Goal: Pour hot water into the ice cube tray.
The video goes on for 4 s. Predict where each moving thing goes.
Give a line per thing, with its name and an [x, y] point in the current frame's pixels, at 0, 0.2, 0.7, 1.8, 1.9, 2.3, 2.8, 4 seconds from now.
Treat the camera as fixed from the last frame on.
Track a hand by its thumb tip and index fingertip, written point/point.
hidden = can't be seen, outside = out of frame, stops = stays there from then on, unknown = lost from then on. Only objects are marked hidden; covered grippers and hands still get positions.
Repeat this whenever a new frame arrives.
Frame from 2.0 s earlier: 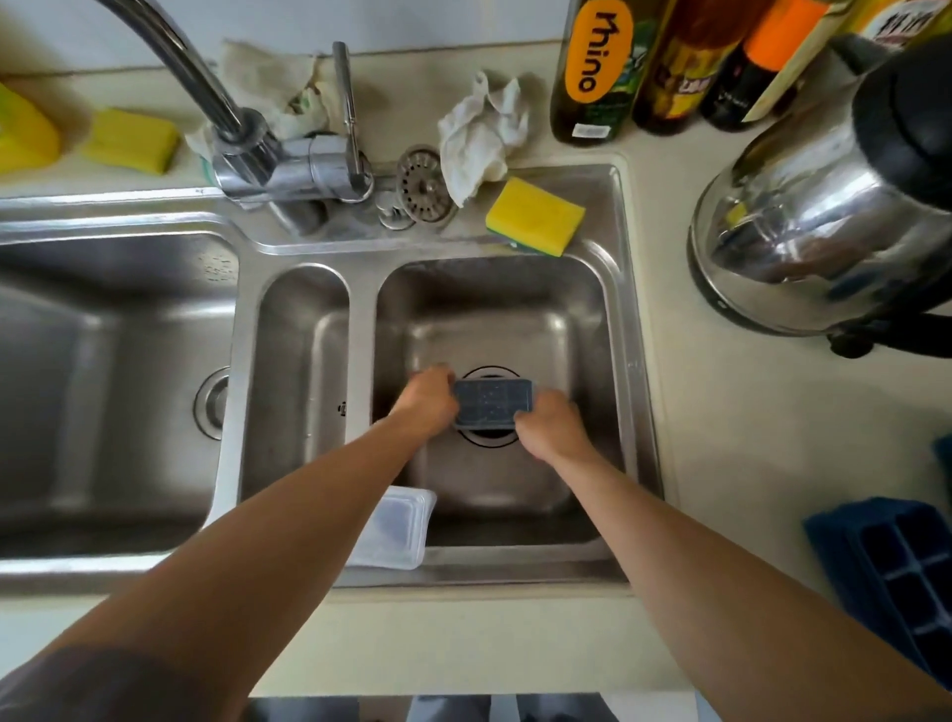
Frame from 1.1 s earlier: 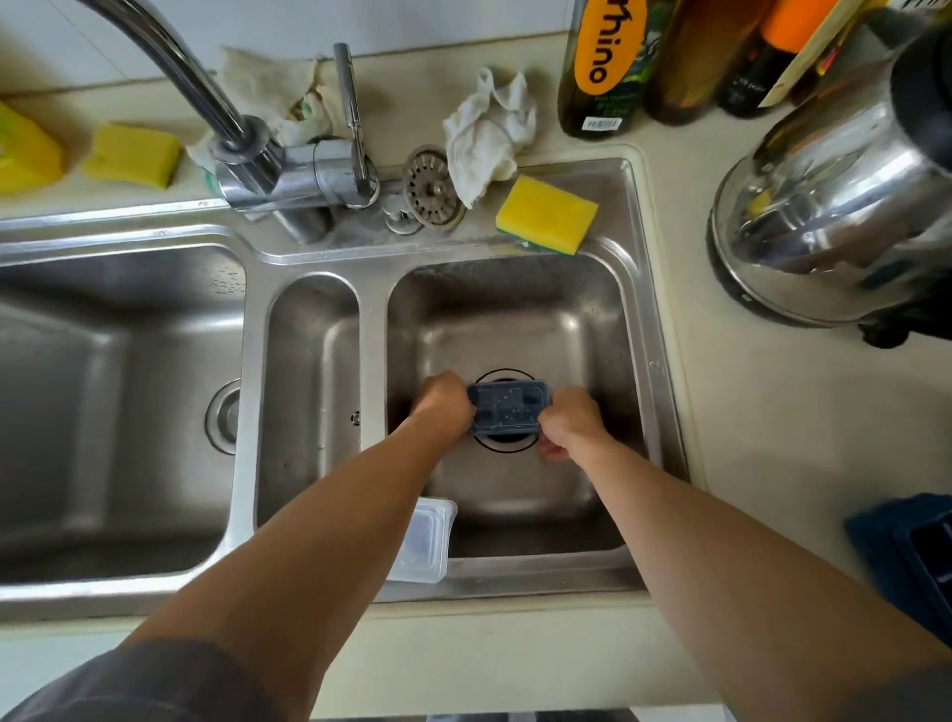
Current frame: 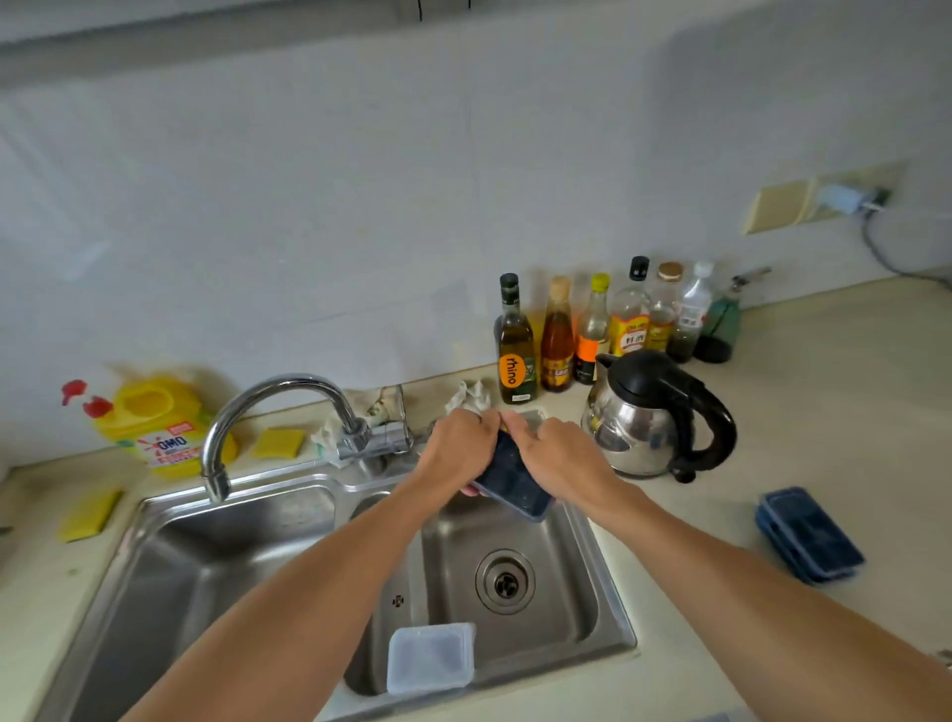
blue ice cube tray with clear lid: [513, 476] [517, 474] [509, 410] [512, 389] [510, 389] [462, 423] [497, 417] [805, 522]
left hand: [483, 413]/[479, 446] [491, 408]/[485, 442] [504, 374]/[505, 407] [526, 364]/[497, 375] [519, 366]/[493, 375] [453, 382]/[456, 403] [477, 384]/[492, 397] [810, 532]/[803, 524]
right hand: [504, 411]/[533, 456] [528, 420]/[536, 375] [539, 370]/[528, 420] [531, 304]/[529, 353] [528, 308]/[525, 357] [473, 377]/[472, 402] [513, 436]/[511, 437] [876, 548]/[856, 542]

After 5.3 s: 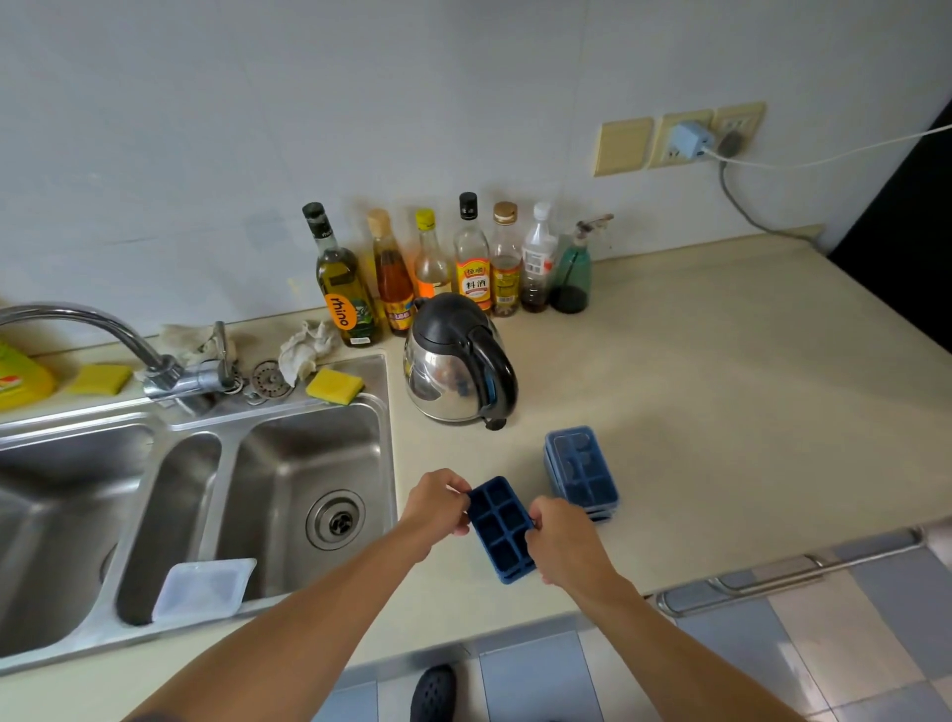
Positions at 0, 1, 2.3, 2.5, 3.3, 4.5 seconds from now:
steel kettle with black handle: [455, 362] [455, 362] [455, 362] [455, 362] [431, 388] [352, 522]
blue ice cube tray: [501, 525] [299, 493] [317, 516] stops
left hand: [454, 504]/[466, 498] [272, 497]/[278, 500] [314, 459]/[323, 467] [336, 456]/[345, 467] [342, 471]/[348, 481] [278, 530]/[310, 539]
right hand: [534, 530]/[528, 530] [331, 483]/[328, 475] [431, 340]/[440, 343] [480, 322]/[491, 337] [448, 374]/[427, 418] [320, 492]/[341, 547]

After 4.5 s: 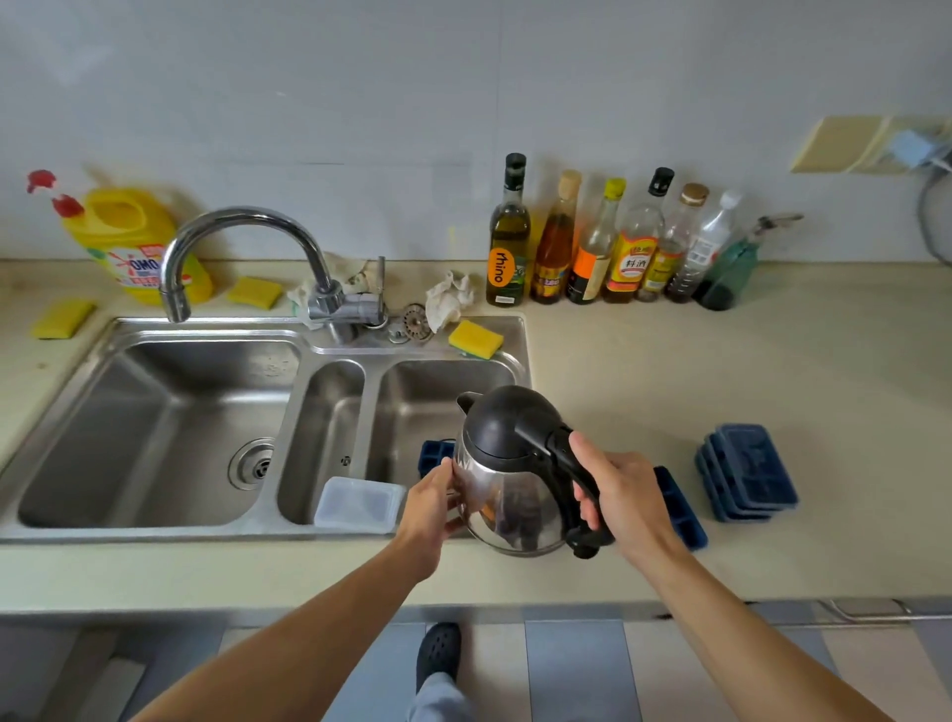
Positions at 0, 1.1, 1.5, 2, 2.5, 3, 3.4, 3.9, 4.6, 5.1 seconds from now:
right hand: [571, 434]/[571, 491] [530, 415]/[534, 469] [530, 415]/[532, 468] [530, 416]/[537, 470] [537, 420]/[544, 473] [557, 414]/[569, 476] [568, 415]/[577, 474] [572, 407]/[581, 467] [572, 408]/[580, 467] [573, 418]/[582, 481]

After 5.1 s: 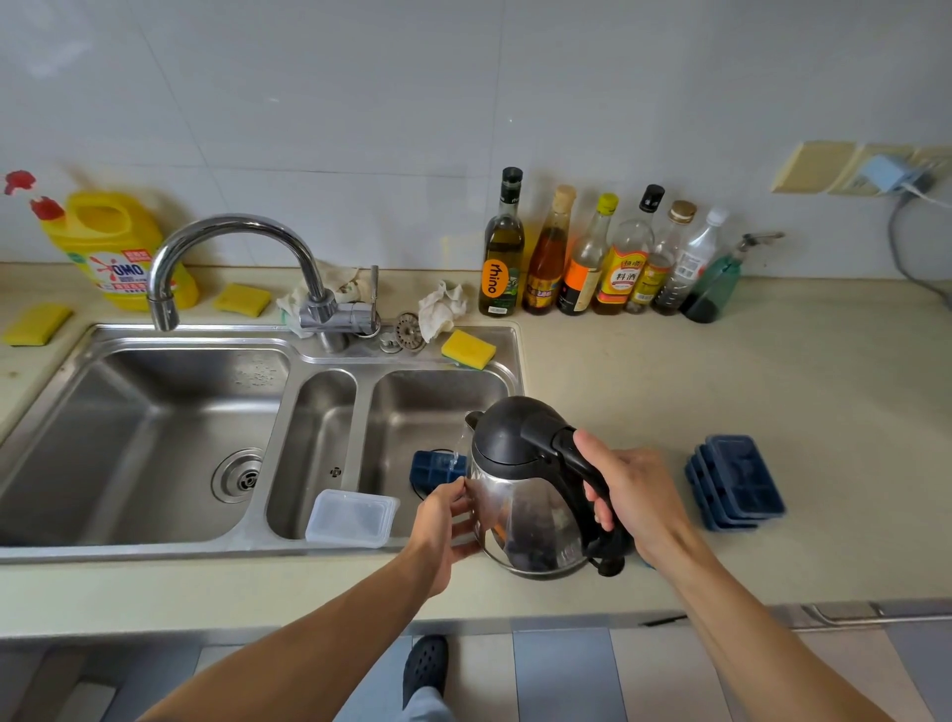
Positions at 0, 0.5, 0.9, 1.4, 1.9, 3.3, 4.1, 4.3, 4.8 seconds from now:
steel kettle with black handle: [535, 487] [543, 442] [573, 385] [600, 356] stops
clear plastic tray lid: [351, 518] [351, 518] [351, 518] [351, 518] [351, 518] [432, 457] [441, 472] stops
left hand: [460, 487]/[479, 499] [468, 418]/[478, 424] [524, 351]/[531, 344] [577, 338]/[571, 326] [463, 379]/[466, 389] [398, 448]/[401, 434] [417, 457]/[415, 453] [412, 460]/[412, 464] [410, 457]/[412, 465]
right hand: [575, 432]/[585, 495] [606, 393]/[593, 451] [629, 343]/[608, 384] [653, 331]/[634, 367] [571, 354]/[569, 366] [463, 458]/[467, 459] [463, 473]/[466, 471] [466, 478]/[464, 478] [466, 476]/[460, 478]

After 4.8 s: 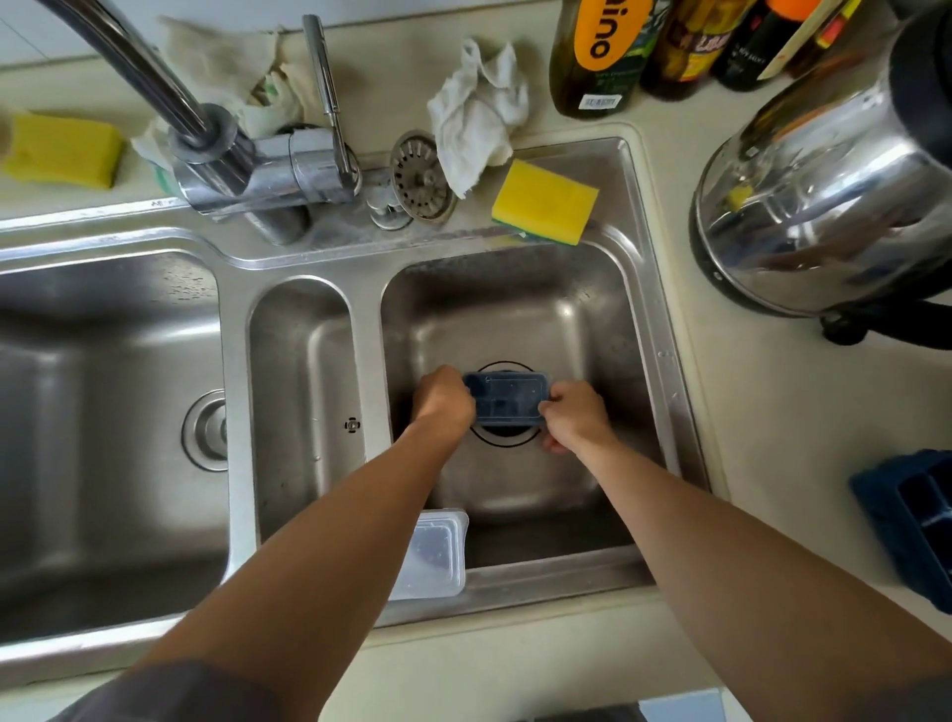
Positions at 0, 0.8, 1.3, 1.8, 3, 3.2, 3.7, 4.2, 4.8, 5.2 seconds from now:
blue ice cube tray: [507, 400] [601, 398] [641, 310] [679, 80] [511, 1] [524, 80] [651, 154] outside outside outside
clear plastic tray lid: [507, 397] [582, 377] [608, 283] [637, 89] [492, 19] [511, 86] [632, 151] outside outside outside
left hand: [457, 388]/[460, 393] [558, 300]/[542, 329] outside/[600, 183] outside/[692, 66] unknown
right hand: [547, 406]/[538, 409] [729, 334]/[749, 417] [787, 58]/[742, 290] outside/[758, 9] [687, 142]/[582, 83] [628, 205]/[592, 142] [800, 296]/[760, 208] outside outside outside

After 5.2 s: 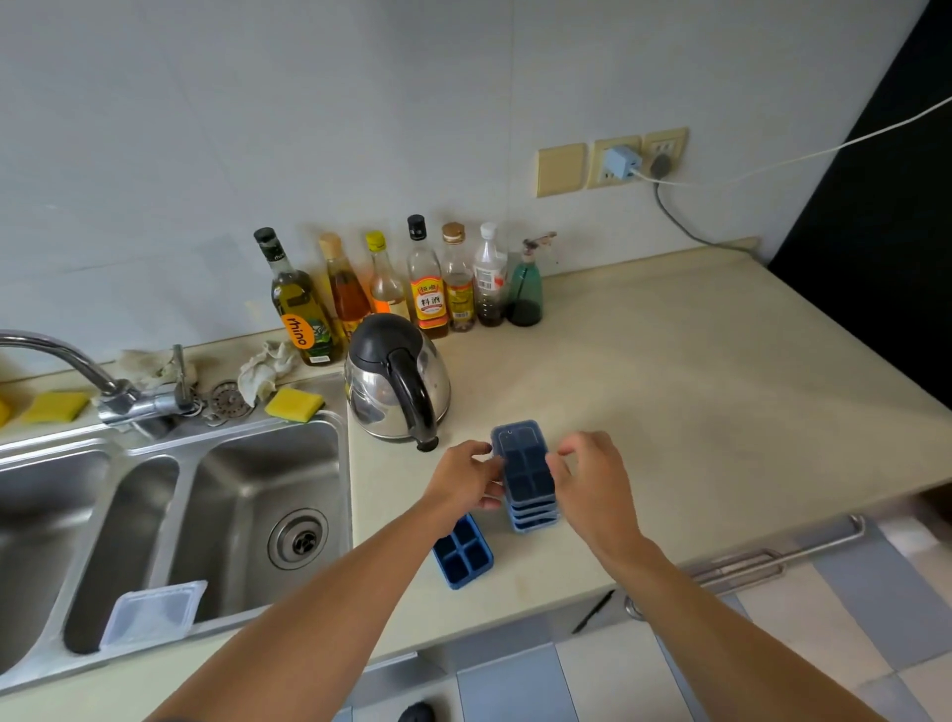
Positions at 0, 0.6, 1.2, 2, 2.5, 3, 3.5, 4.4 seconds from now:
blue ice cube tray: [461, 548] [461, 540] [449, 537] [438, 528] [430, 523] [255, 484] [226, 500] [96, 472]
blue ice cube tray: hidden hidden hidden [446, 541] [445, 547] [430, 522] stops
left hand: [495, 460]/[498, 453] [418, 510]/[424, 507] [400, 526]/[409, 514] [402, 525]/[406, 514] [403, 511]/[405, 509] [273, 492]/[283, 490] [250, 520]/[261, 520] [272, 492]/[280, 496]
right hand: [557, 454]/[561, 455] [482, 545]/[491, 553] [479, 548]/[475, 549] [468, 547]/[460, 533] [461, 531]/[459, 526] [325, 481]/[327, 484] [300, 510]/[316, 501] [326, 428]/[341, 434]

